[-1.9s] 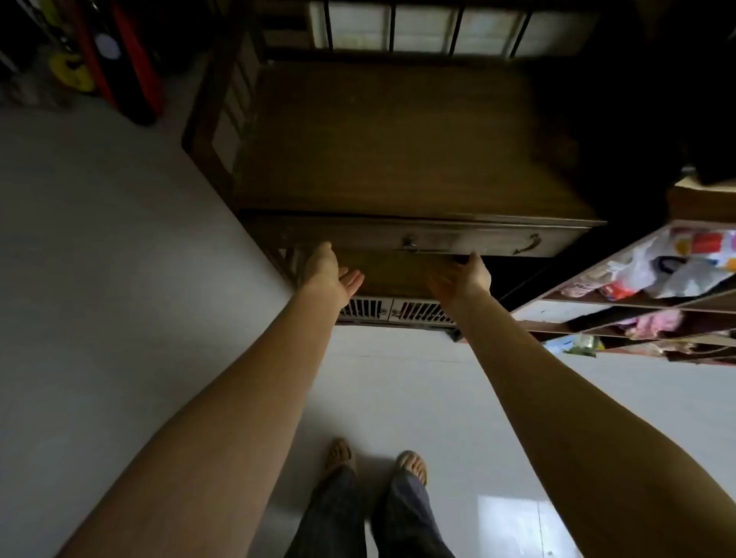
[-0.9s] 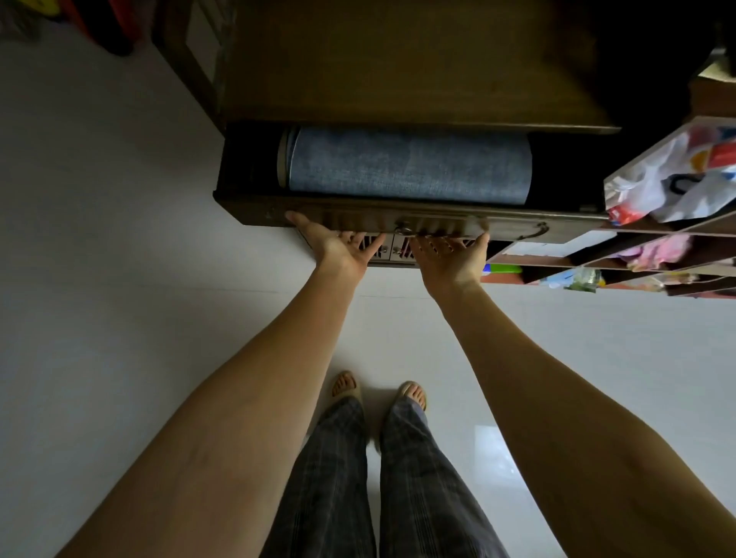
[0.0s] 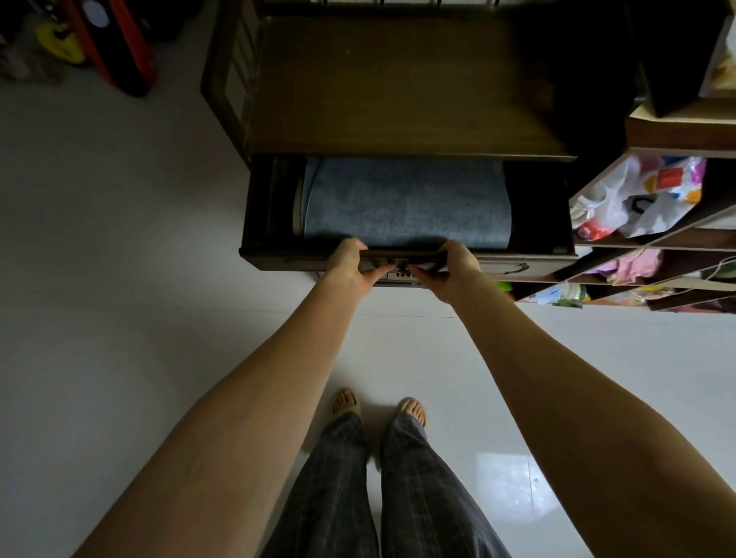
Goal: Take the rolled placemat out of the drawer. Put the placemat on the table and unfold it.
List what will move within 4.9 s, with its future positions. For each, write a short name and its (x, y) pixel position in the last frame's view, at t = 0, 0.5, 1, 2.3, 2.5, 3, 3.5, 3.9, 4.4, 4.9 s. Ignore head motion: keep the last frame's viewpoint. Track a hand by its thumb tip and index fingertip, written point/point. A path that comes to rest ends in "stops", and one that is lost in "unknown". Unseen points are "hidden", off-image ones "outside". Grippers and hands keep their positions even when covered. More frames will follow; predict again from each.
dark wooden drawer: (407, 216) (403, 226) (414, 246) (414, 246) (414, 246) (414, 246) (414, 246) (414, 246) hidden hidden
stack of grey and brown placemats: (405, 204) (405, 204) (396, 211) (402, 197) (396, 190) (417, 157) (644, 71) outside hidden hidden
left hand: (375, 252)/(374, 244) (372, 271)/(367, 265) (339, 270)/(339, 261) (362, 251)/(360, 173) (356, 216)/(363, 183) (362, 175)/(366, 154) (564, 65)/(620, 4) outside unknown
right hand: (428, 249)/(430, 254) (427, 276)/(421, 293) (397, 267)/(381, 200) (405, 219)/(393, 206) (400, 225)/(392, 202) (438, 179)/(425, 160) (635, 137)/(649, 90) outside unknown

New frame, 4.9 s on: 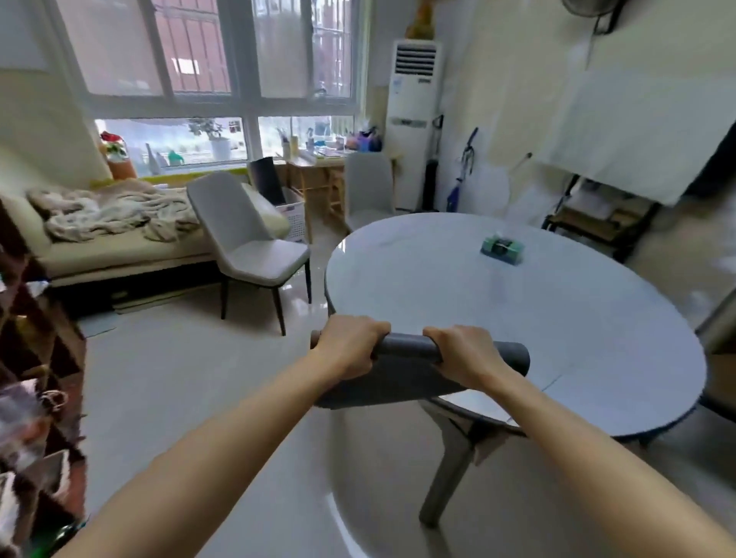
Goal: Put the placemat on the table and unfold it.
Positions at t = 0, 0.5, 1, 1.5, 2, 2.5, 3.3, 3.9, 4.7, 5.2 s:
stack of grey and brown placemats: (412, 362) (461, 306) (462, 269) (460, 288) (458, 301) (457, 296) (452, 291) (433, 313) (461, 305) (461, 305)
brown placemat: hidden hidden hidden hidden hidden hidden hidden (434, 305) (436, 308) (452, 254)
left hand: (379, 346)/(384, 342) (435, 281)/(442, 277) (443, 244)/(447, 241) (434, 280)/(444, 279) (436, 280)/(421, 278) (436, 264)/(426, 270) (421, 270)/(424, 267) (395, 337)/(404, 322) (411, 343)/(415, 343) (467, 234)/(458, 237)
right hand: (430, 348)/(428, 347) (477, 291)/(473, 288) (476, 259)/(473, 254) (464, 302)/(464, 292) (489, 300)/(497, 312) (492, 297)/(500, 308) (470, 295)/(480, 302) (439, 359)/(454, 344) (458, 362)/(447, 353) (492, 264)/(492, 269)

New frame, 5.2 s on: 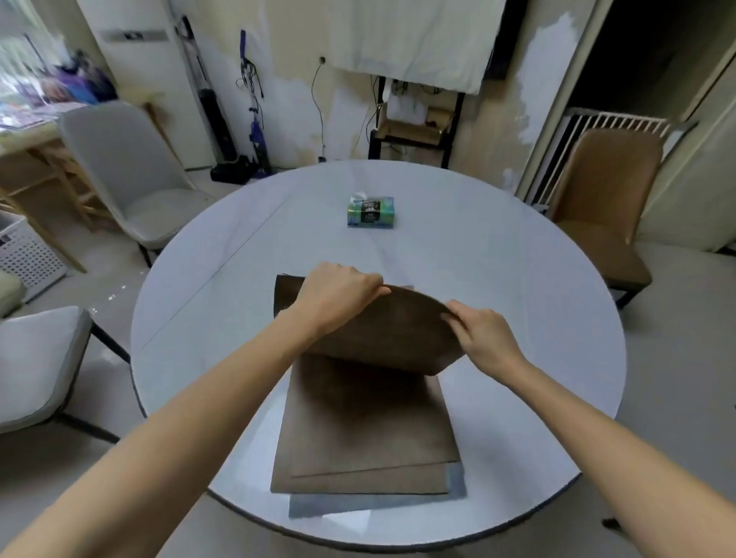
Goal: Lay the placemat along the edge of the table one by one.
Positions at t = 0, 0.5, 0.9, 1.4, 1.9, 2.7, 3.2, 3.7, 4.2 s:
brown placemat: (374, 322) (493, 287) (665, 229) (635, 219) (540, 316) (540, 313) (541, 328) (547, 338) (547, 344)
left hand: (391, 285)/(369, 287) (529, 228)/(506, 226) (663, 172)/(673, 177) (611, 202)/(628, 198) (499, 366)/(485, 345) (548, 386)/(556, 391) (534, 416)/(540, 420) (535, 441)/(551, 440) (542, 445)/(555, 451)
right hand: (444, 312)/(441, 315) (570, 229)/(562, 234) outside (716, 256)/(700, 226) (545, 392)/(536, 400) (589, 366)/(550, 348) (588, 390)/(577, 388) (604, 403)/(592, 402) (595, 398)/(581, 404)

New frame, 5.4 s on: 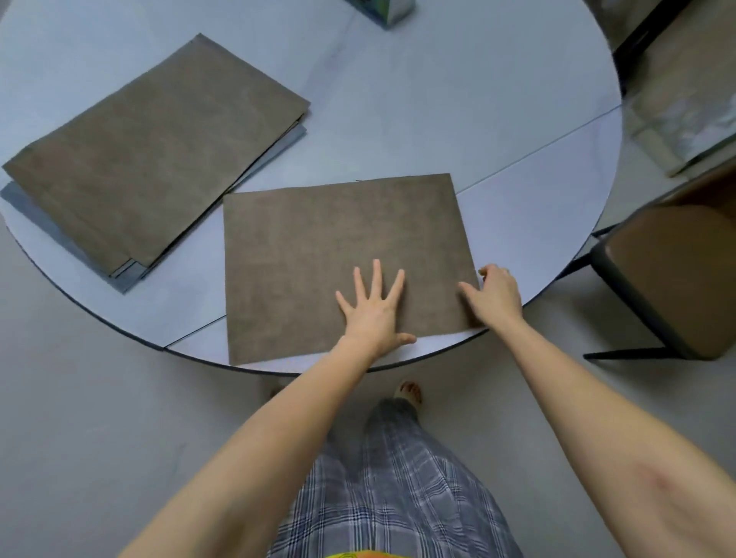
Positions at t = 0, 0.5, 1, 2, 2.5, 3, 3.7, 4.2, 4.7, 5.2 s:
brown placemat: (161, 154) (161, 154) (161, 154) (161, 154) (161, 154) (161, 154) (161, 154) (161, 154) (170, 141) (158, 122)
left hand: (417, 336)/(400, 268) (443, 333)/(418, 271) (418, 307)/(398, 269) (357, 238)/(348, 208) (357, 218)/(352, 192) (273, 230)/(235, 216) (223, 302)/(218, 301) (156, 234)/(156, 234) (200, 227)/(178, 179) (135, 176)/(152, 169)
right hand: (461, 283)/(480, 276) (481, 282)/(485, 289) (468, 280)/(476, 263) (396, 225)/(402, 195) (378, 220)/(391, 192) (352, 236)/(362, 203) (338, 268)/(333, 238) (235, 194)/(221, 191) (215, 200)/(189, 163) (225, 147)/(207, 143)

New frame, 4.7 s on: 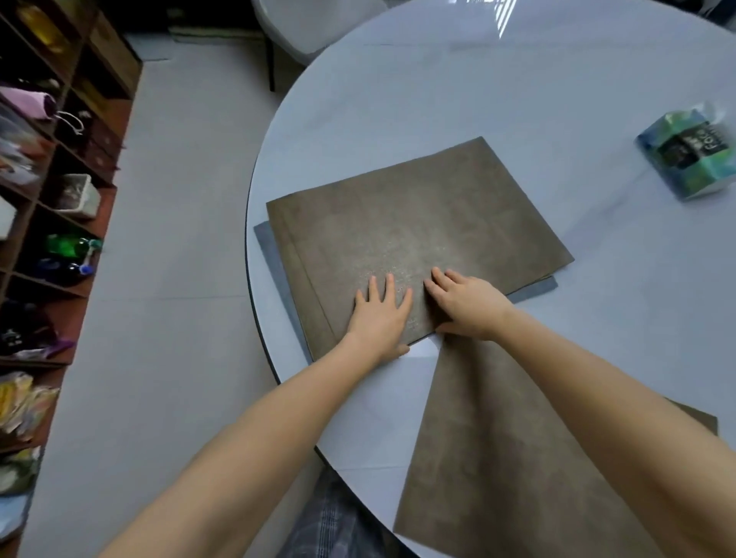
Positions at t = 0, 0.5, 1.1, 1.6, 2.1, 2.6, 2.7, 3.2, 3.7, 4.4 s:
brown placemat: (416, 242) (423, 228) outside outside outside outside outside outside outside outside
left hand: (408, 345)/(407, 284) (392, 291)/(406, 285) outside/(728, 358) outside outside outside outside outside outside outside
right hand: (435, 325)/(426, 273) (476, 283)/(455, 264) outside outside outside outside outside outside outside outside

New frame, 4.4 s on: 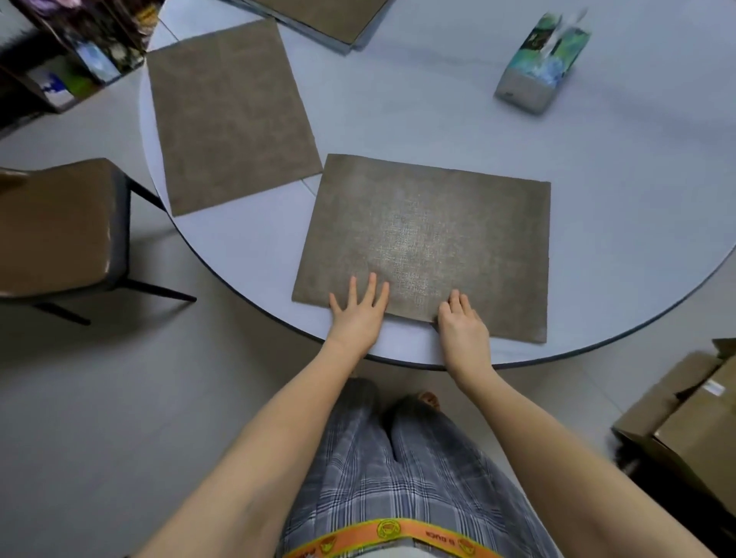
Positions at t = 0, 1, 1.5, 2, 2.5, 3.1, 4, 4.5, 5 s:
brown placemat: (428, 242) (432, 256) stops
left hand: (360, 313)/(382, 279) (391, 322)/(387, 300) (394, 335)/(391, 289) (394, 334)/(393, 289) (398, 338)/(394, 292) (424, 294)/(405, 264) (433, 296)/(417, 263) (449, 222)/(436, 191) (448, 213)/(452, 185)
right hand: (450, 337)/(450, 331) (472, 334)/(466, 324) (473, 337)/(467, 328) (474, 336)/(468, 320) (472, 342)/(466, 324) (442, 289)/(453, 258) (510, 317)/(523, 287) (460, 223)/(470, 194) (462, 230)/(478, 205)

